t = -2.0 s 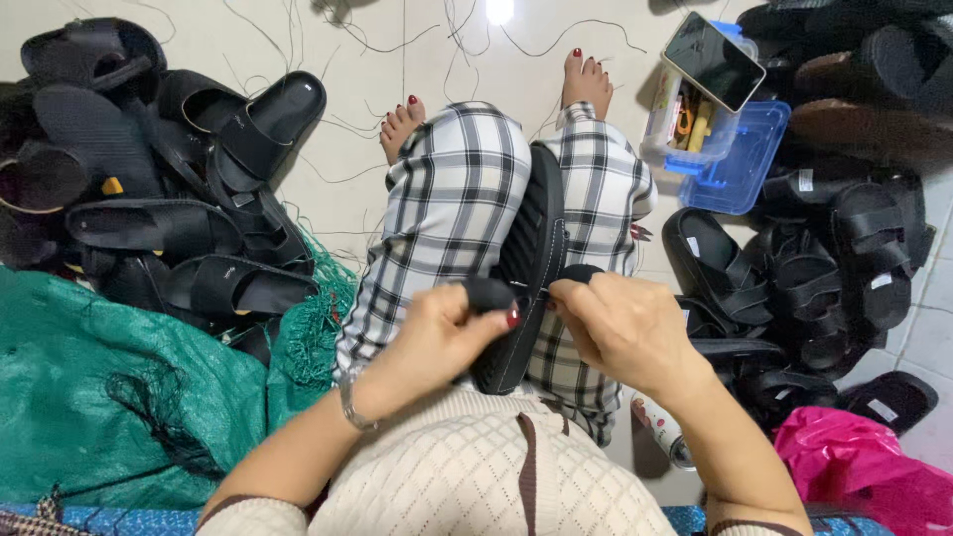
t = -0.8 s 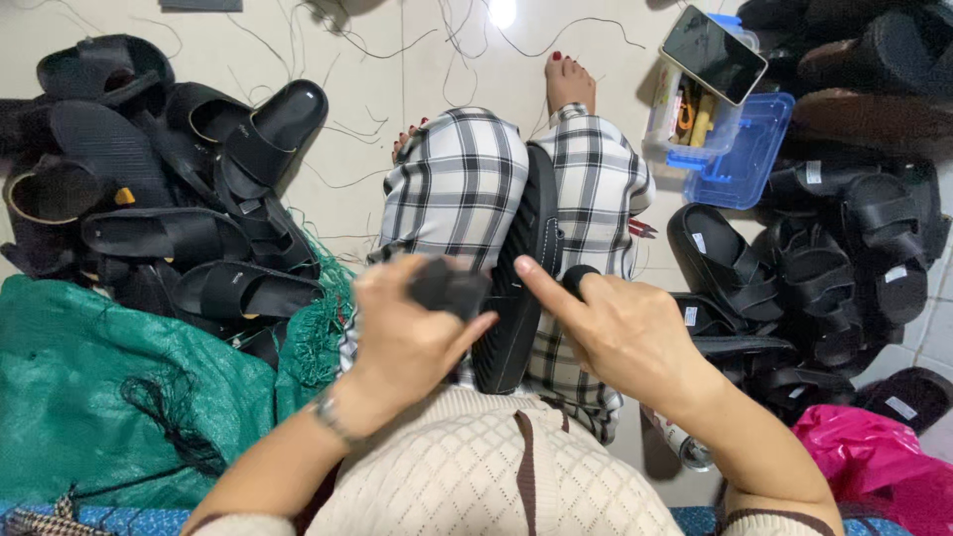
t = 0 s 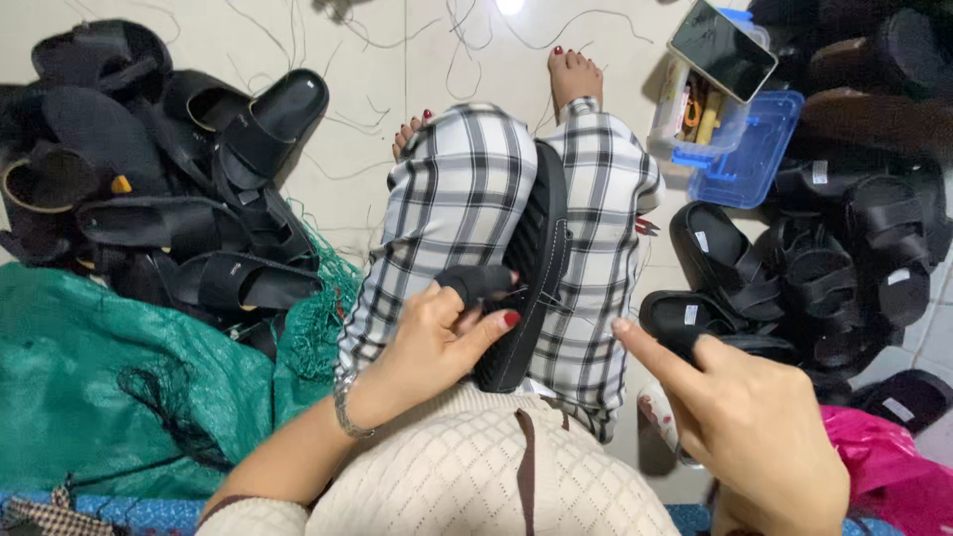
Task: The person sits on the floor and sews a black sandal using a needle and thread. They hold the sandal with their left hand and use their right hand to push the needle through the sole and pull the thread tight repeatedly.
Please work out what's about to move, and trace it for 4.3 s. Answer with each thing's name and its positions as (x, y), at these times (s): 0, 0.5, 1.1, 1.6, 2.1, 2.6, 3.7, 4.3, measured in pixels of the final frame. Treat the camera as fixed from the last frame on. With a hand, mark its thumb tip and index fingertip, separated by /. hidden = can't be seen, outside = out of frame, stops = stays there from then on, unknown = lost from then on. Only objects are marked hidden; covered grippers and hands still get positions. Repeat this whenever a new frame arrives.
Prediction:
wooden-handled sewing awl: (585, 303) (614, 310) (824, 299) (643, 314) (692, 245) (607, 294) (561, 287) hidden
thin sewing thread: (563, 305) (550, 300) (517, 284) (569, 308) (554, 287) (516, 288) (523, 288) (561, 284)
left hand: (507, 318)/(510, 276) (522, 340)/(480, 325) (324, 239)/(298, 267) (519, 368)/(540, 341) (428, 366)/(424, 376) (522, 330)/(535, 204) (493, 337)/(510, 314) (531, 316)/(512, 251)
right hand: (670, 392)/(625, 326) (569, 315)/(589, 293) (808, 270)/(822, 251) (602, 315)/(592, 328) (650, 232)/(660, 198) (602, 311)/(565, 277) (578, 304)/(571, 294) (670, 365)/(634, 317)

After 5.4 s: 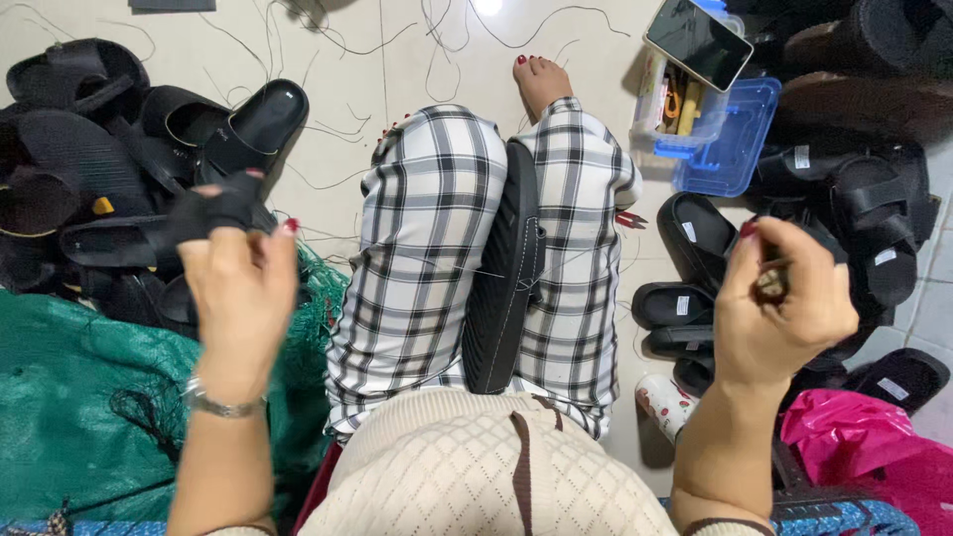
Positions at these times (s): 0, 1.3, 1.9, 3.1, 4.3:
wooden-handled sewing awl: (771, 281) (635, 303) (620, 300) (625, 266) (592, 286)
thin sewing thread: (536, 278) (536, 281) (526, 278) (540, 286) (499, 279)
left hand: (282, 234)/(248, 183) (474, 295)/(440, 305) (446, 293)/(407, 311) (505, 336)/(460, 348) (512, 323)/(522, 202)
right hand: (768, 231)/(761, 225) (574, 301)/(588, 259) (604, 273)/(609, 270) (572, 235)/(568, 257) (600, 323)/(547, 262)

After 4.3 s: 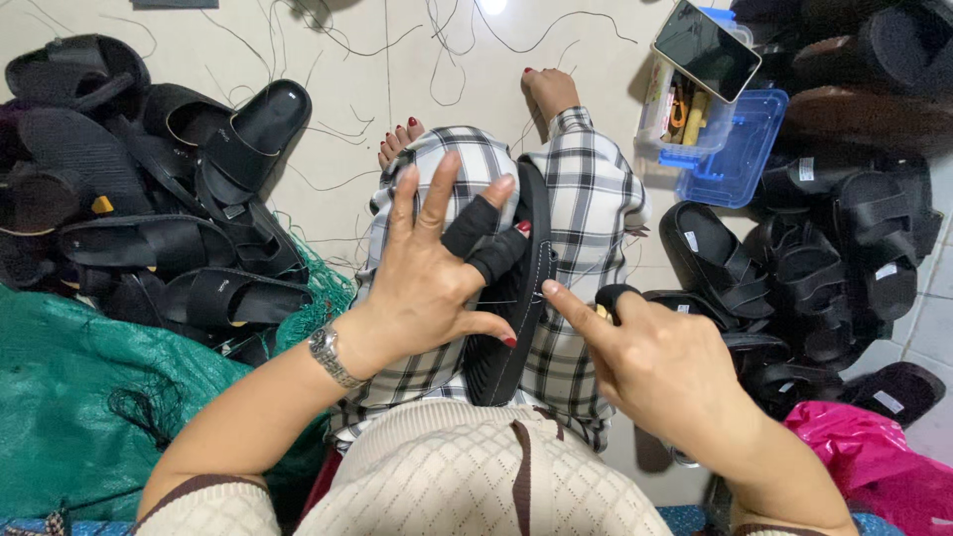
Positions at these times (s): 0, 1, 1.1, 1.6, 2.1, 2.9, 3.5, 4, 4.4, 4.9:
wooden-handled sewing awl: (596, 311) (541, 293) (556, 299) (545, 301) (644, 329) (738, 329) (667, 297) (547, 275) (541, 298) (599, 323)
thin sewing thread: (503, 302) (495, 305) (508, 309) (511, 297) (549, 285) (533, 293) (560, 310) (538, 304) (523, 300) (506, 295)
left hand: (514, 346)/(529, 227) (510, 351)/(511, 233) (484, 320)/(466, 305) (517, 343)/(500, 323) (488, 329)/(454, 260) (305, 262)/(304, 247) (512, 346)/(521, 298) (532, 387)/(480, 344) (496, 380)/(475, 353) (450, 307)/(417, 250)
right hand: (603, 348)/(552, 287) (583, 308)/(550, 289) (581, 323)/(563, 299) (574, 312)/(552, 297) (586, 344)/(602, 300) (711, 282)/(718, 249) (624, 308)/(612, 321) (504, 269)/(560, 206) (514, 285)/(543, 232) (601, 328)/(578, 293)

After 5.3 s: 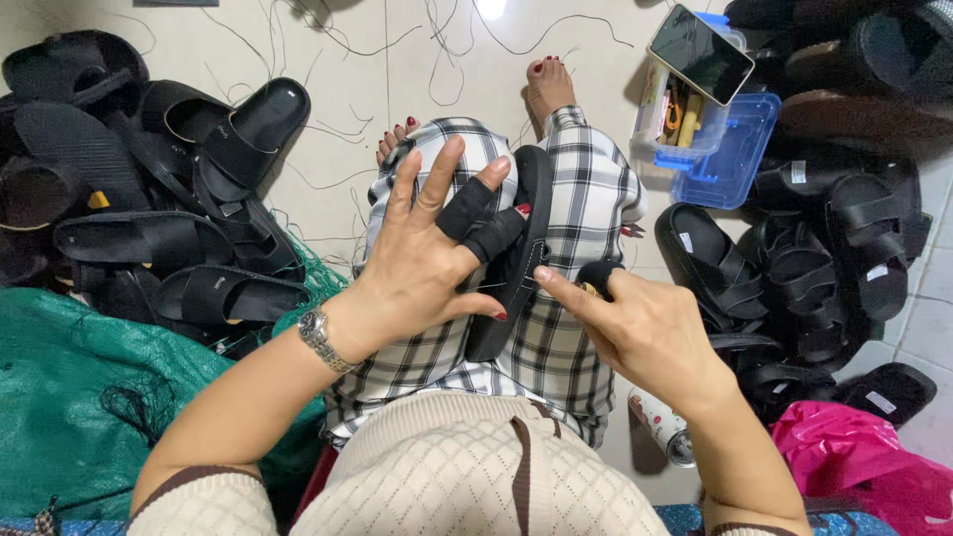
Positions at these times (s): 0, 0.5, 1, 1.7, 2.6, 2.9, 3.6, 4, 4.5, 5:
wooden-handled sewing awl: (587, 290) (577, 291) (549, 310) (592, 314) (625, 339) (627, 337) (634, 329) (630, 303) (597, 307) (601, 307)
thin sewing thread: (499, 286) (497, 298) (495, 311) hidden (534, 296) (524, 294) (542, 304) (548, 312) (501, 301) (504, 302)
left hand: (497, 317)/(525, 212) (523, 316)/(527, 213) (482, 311)/(468, 292) (520, 315)/(489, 295) (497, 307)/(482, 255) (374, 263)/(352, 263) (508, 347)/(505, 326) (445, 392)/(414, 409) (481, 340)/(478, 211) (522, 327)/(530, 222)
right hand: (588, 305)/(544, 275) (585, 315)/(540, 273) (569, 325)/(542, 304) (604, 342)/(566, 303) (614, 312)/(601, 316) (665, 309)/(650, 290) (597, 338)/(589, 351) (592, 281)/(595, 295) (597, 320)/(555, 292) (612, 323)/(555, 288)

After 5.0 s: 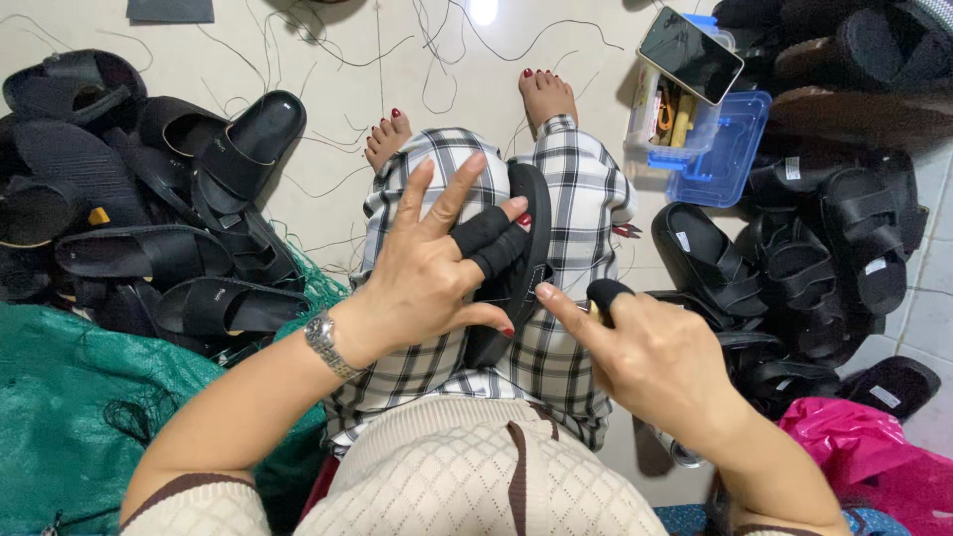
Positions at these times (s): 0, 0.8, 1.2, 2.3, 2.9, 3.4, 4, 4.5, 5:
wooden-handled sewing awl: (591, 308) (557, 305) (538, 290) (593, 324) (598, 320) (557, 337) (622, 325) (608, 283) (589, 299)
thin sewing thread: (495, 305) (500, 305) (500, 283) hidden (531, 301) (496, 293) (529, 296) (530, 301) (496, 293)
left hand: (514, 330)/(518, 226) (491, 338)/(473, 325) (496, 330)/(465, 328) (530, 330)/(499, 268) (503, 334)/(480, 257) (473, 311)/(462, 268) (474, 362)/(440, 356) (489, 363)/(447, 378) (422, 275)/(388, 164)
right hand: (603, 324)/(545, 291) (566, 310)/(555, 294) (552, 302)/(550, 296) (608, 351)/(548, 301) (558, 327)/(560, 323) (577, 319)/(558, 309) (572, 316)/(570, 313) (567, 266)/(566, 277) (587, 316)/(552, 283)

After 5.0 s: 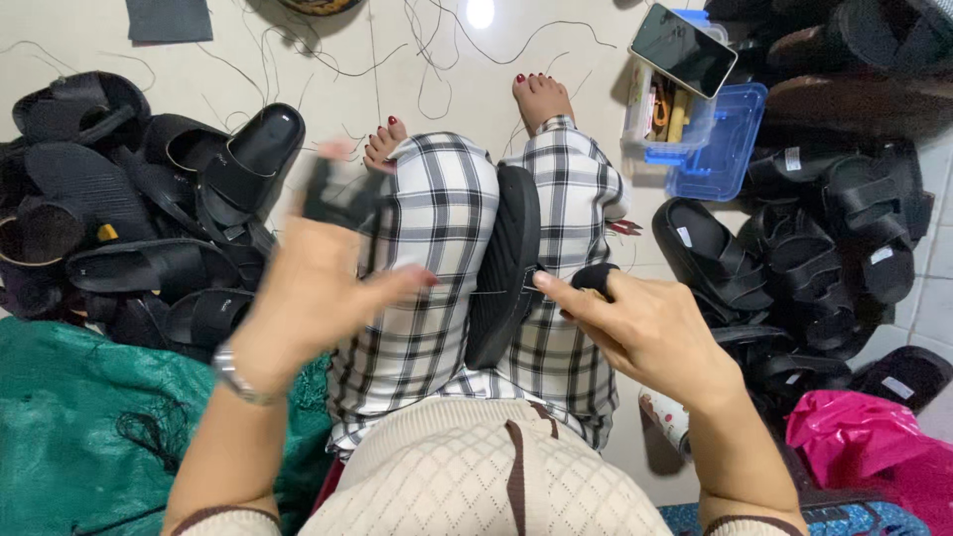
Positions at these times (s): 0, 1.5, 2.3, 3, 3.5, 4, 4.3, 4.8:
wooden-handled sewing awl: (584, 295) (548, 292) (646, 302) (651, 291) (625, 276) (684, 246) (590, 291) (602, 279)
thin sewing thread: (491, 292) hidden (534, 276) (527, 278) (535, 286) (509, 285) (498, 286) hidden
left hand: (417, 276)/(381, 168) (478, 351)/(493, 334) (499, 321)/(464, 251) (375, 242)/(342, 272) (507, 323)/(472, 310) (334, 282)/(302, 309) (445, 292)/(401, 207) (515, 325)/(512, 224)
right hand: (582, 313)/(546, 280) (561, 304)/(562, 294) (600, 314)/(617, 265) (655, 282)/(642, 231) (605, 271)/(588, 282) (642, 255)/(649, 203) (591, 306)/(550, 274) (602, 305)/(549, 267)

